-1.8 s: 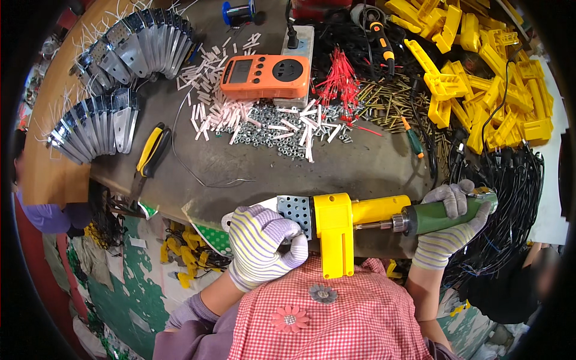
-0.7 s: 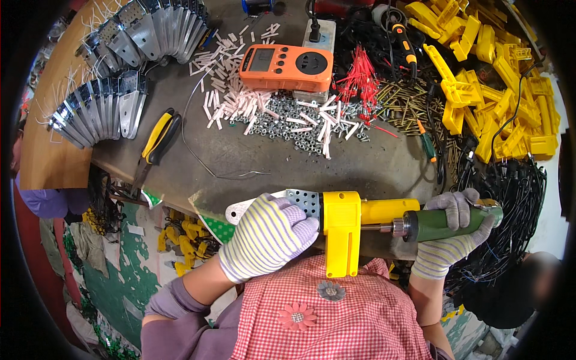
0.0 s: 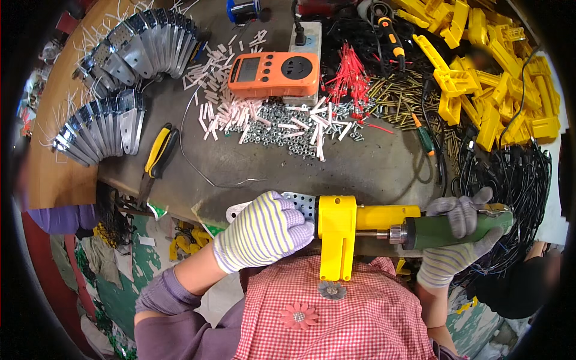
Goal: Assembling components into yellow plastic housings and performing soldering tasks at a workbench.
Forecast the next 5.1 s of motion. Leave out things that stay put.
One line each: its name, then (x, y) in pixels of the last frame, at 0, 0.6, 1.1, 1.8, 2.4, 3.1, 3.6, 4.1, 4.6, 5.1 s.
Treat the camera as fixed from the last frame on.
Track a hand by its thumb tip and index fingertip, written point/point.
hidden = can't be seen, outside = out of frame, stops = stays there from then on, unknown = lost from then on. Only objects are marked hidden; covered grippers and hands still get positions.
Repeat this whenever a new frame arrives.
green electric screwdriver: (443, 229) (449, 201) (443, 196) (440, 197) (441, 197) (440, 196) (442, 196) (440, 201) (479, 166) (491, 169)
assembled yellow pipe welder with metal plate and cord: (336, 222) (331, 221) (331, 222) (332, 223) (334, 222) (333, 221) (332, 220) (329, 219) (323, 219) (323, 217)
left hand: (304, 238)/(304, 228) (288, 158)/(284, 149) (296, 218)/(289, 208) (301, 219)/(299, 206) (302, 221)/(301, 200) (303, 219)/(303, 201) (303, 219)/(304, 201) (297, 216)/(301, 202) (285, 205)/(292, 199) (280, 242)/(279, 188)
right hand: (506, 230)/(491, 191) (508, 195)/(493, 167) (498, 186)/(484, 168) (491, 182)/(481, 166) (491, 179)/(479, 159) (491, 179)/(479, 164) (494, 180)/(482, 166) (489, 188)/(479, 176) (506, 161)/(494, 137) (439, 113)/(445, 103)

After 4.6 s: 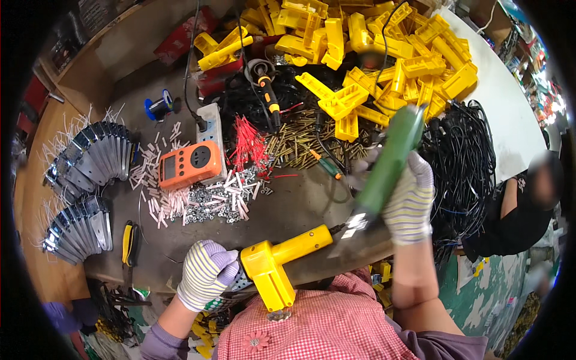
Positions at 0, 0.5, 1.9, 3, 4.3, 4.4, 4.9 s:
green electric screwdriver: (389, 164) (410, 155) stops
assembled yellow pipe welder with metal plate and cord: (263, 265) (264, 263) (205, 244) (205, 244) (177, 286) (183, 339) (189, 326)
left hand: (234, 263)/(235, 257) (244, 293)/(224, 251) (186, 297)/(169, 289) (220, 297)/(212, 290) (203, 294)/(161, 250) (168, 336)/(129, 303) (146, 338)/(144, 338)
right hand: (409, 147)/(394, 130) (340, 136)/(343, 123) (207, 136)/(202, 133) (221, 298)/(214, 290) (172, 201)/(152, 153) outside/(137, 352) (264, 157)/(263, 156)

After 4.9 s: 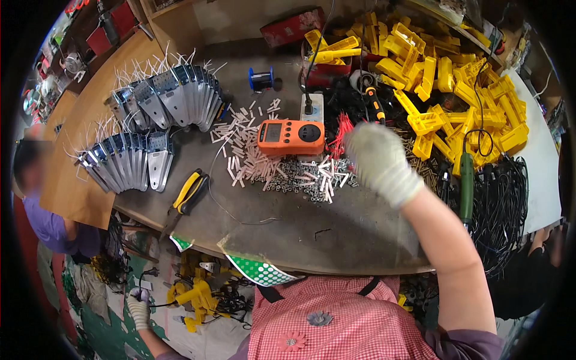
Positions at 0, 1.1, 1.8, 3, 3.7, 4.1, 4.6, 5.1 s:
assembled yellow pipe welder with metal plate and cord: (198, 295) (158, 296) hidden hidden hidden hidden hidden hidden
metal heating plate with white wires: (160, 162) (160, 162) (159, 152) (323, 244) (324, 252) (340, 236) stops
yellow plastic housing: (423, 121) (423, 121) (423, 121) (423, 121) (417, 119) (422, 154) (326, 187) (355, 196)
black gasket ring: hidden (408, 206) (389, 234) (381, 236) (362, 238) (362, 238) (362, 238) hidden
left hand: (145, 291)/(142, 289) (126, 305)/(125, 308) (165, 169)/(149, 163) (333, 266)/(336, 218) (341, 271)/(349, 218) (367, 241)/(339, 172) (307, 215)/(296, 189) (338, 223)/(328, 180)
right hand: (358, 153)/(355, 153) (409, 209)/(417, 202) (392, 253)/(399, 230) (354, 265)/(362, 224) (411, 132)/(418, 126) (447, 167)/(425, 155) (407, 182)/(406, 173) (413, 188)/(415, 181)

